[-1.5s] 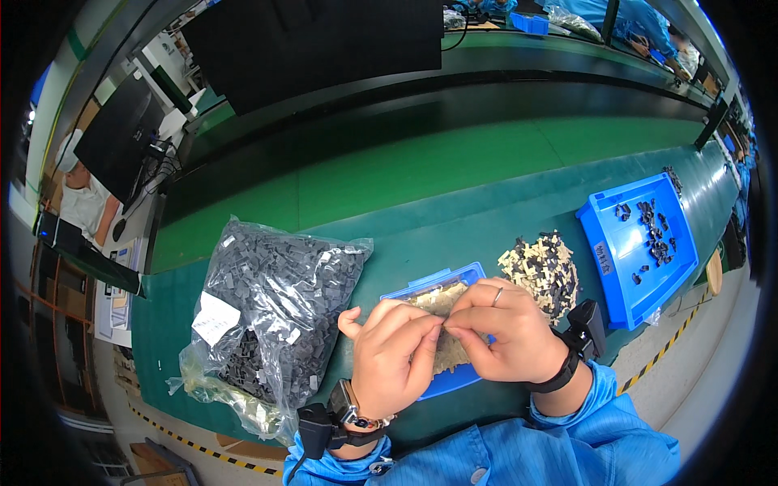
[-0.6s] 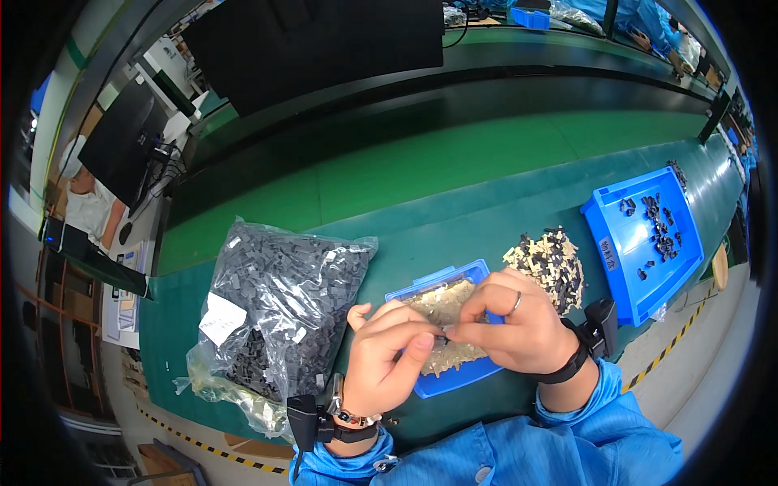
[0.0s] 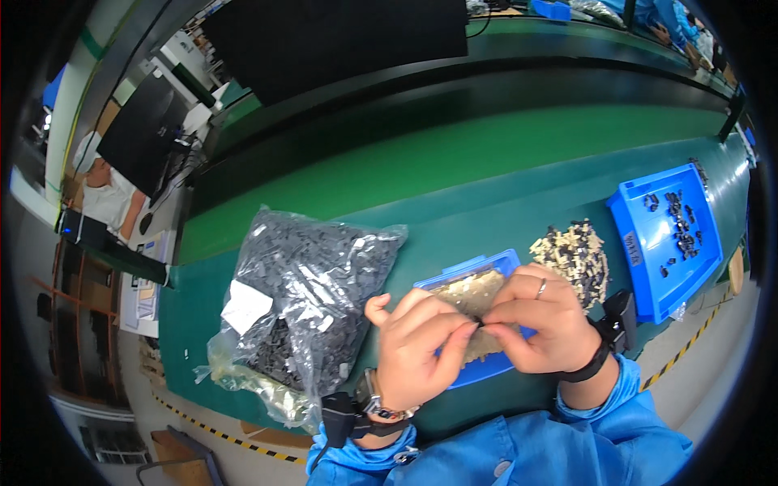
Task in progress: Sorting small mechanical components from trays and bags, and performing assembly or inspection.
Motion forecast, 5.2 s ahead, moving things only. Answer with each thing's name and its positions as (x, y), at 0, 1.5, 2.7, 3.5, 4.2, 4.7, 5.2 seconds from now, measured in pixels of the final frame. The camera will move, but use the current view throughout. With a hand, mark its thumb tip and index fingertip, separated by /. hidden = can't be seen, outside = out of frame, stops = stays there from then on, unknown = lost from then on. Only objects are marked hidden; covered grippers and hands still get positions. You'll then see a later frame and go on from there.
small black adhesive film piece: (479, 324) (494, 328) (487, 311) (486, 311) (485, 316) (479, 344) hidden
small dark gray plastic part: hidden (404, 341) (474, 320) (473, 320) (472, 326) (475, 353) (435, 345)
left hand: (468, 326)/(464, 334) (400, 349)/(392, 332) (457, 322)/(461, 319) (457, 320)/(460, 318) (454, 327)/(461, 325) (464, 347)/(468, 343) (423, 341)/(434, 317)
right hand: (488, 330)/(491, 323) (504, 323)/(511, 325) (490, 326)/(492, 321) (491, 326)/(493, 322) (489, 333)/(491, 329) (492, 358)/(487, 345) (452, 349)/(448, 335)

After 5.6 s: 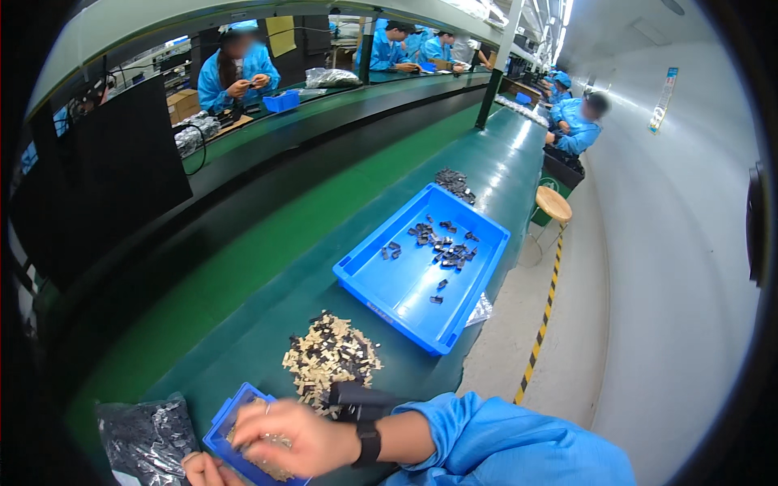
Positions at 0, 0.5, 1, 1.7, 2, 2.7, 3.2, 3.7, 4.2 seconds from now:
left hand: (223, 470)/(205, 450) (204, 484)/(177, 468) outside (226, 462)/(216, 443) (227, 443)/(221, 426) (245, 457)/(228, 442) (253, 456)/(249, 455) (246, 456)/(244, 454) (246, 456)/(246, 454)
right hand: (253, 457)/(239, 447) (331, 284)/(341, 341) (319, 306)/(329, 351) (317, 382)/(306, 370) (324, 373)/(317, 373) (275, 399)/(268, 399) (255, 451)/(249, 445) (256, 454)/(245, 447) (262, 450)/(249, 447)

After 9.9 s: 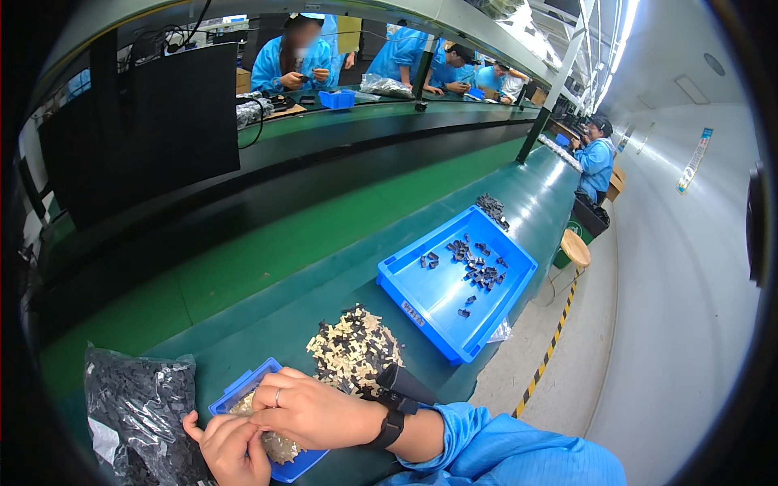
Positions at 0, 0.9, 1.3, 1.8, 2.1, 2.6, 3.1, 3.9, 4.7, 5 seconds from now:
small black adhesive film piece: hidden (255, 419) (218, 414) (230, 415) (239, 421) (248, 425) (243, 429) (261, 424) (328, 303) (329, 297)
left hand: (253, 431)/(254, 425) (251, 428)/(252, 426) (218, 422)/(213, 412) (226, 424)/(221, 413) (240, 428)/(237, 421) (249, 430)/(246, 425) (243, 434)/(242, 432) (260, 428)/(255, 425) (261, 427)/(258, 428) (263, 428)/(260, 428)
right hand: (270, 430)/(259, 420) (272, 419)/(258, 408) (274, 419)/(258, 407) (273, 430)/(269, 424) (250, 426)/(256, 418) (261, 435)/(261, 427) (255, 435)/(254, 427) (271, 426)/(270, 422) (347, 327)/(338, 303) (347, 327)/(336, 301)

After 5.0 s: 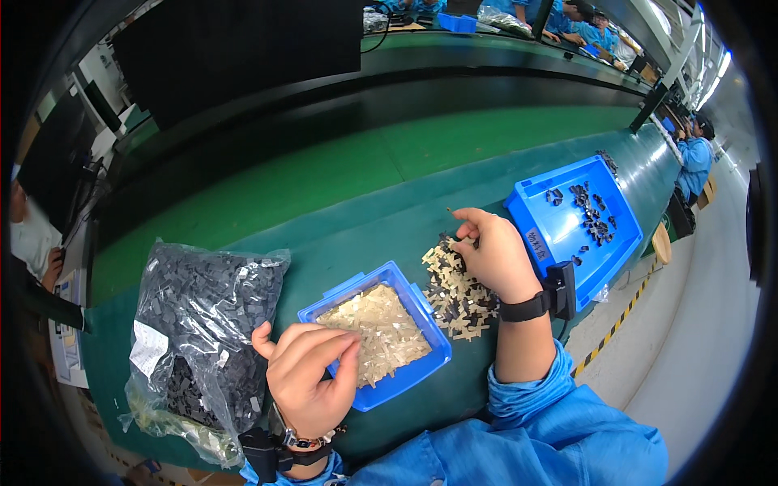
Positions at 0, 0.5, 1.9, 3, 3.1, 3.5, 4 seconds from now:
small black adhesive film piece: (450, 211) hidden (412, 251) (390, 322) stops
left hand: (354, 345)/(353, 345) (331, 363)/(328, 351) (226, 409)/(203, 396) (356, 338)/(338, 326) (354, 337)/(338, 326) (361, 336)/(343, 336) (361, 340)/(345, 342)
right hand: (461, 247)/(456, 216) (421, 283)/(412, 254) (421, 285)/(418, 260) (395, 334)/(393, 331) (393, 336)/(392, 331) stops

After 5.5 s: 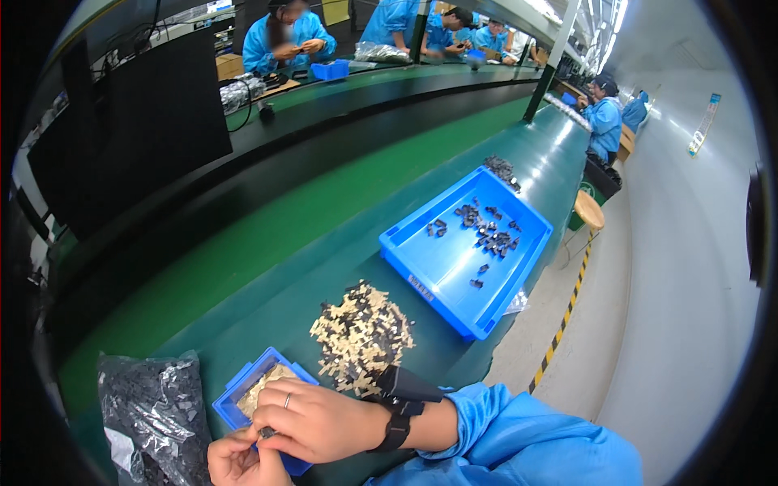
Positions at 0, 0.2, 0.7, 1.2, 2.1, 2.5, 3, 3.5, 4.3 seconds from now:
small adhesive film piece with tan backing: hidden hidden hidden hidden (279, 408) (274, 407) (275, 406) (262, 395) (277, 408)
left hand: (265, 436)/(246, 436) (271, 423)/(235, 423) (222, 416)/(213, 418) (234, 413)/(228, 415) (279, 420)/(270, 413) (273, 412)/(269, 408) (272, 414)/(271, 409) (254, 409)/(253, 404) (270, 419)/(264, 416)
right hand: (268, 445)/(261, 428) (281, 432)/(268, 420) (407, 241)/(395, 287) (354, 326)/(354, 322) (289, 412)/(280, 407) (290, 409)/(271, 405) (291, 404)/(276, 402) (304, 399)/(280, 397) (297, 404)/(287, 402)

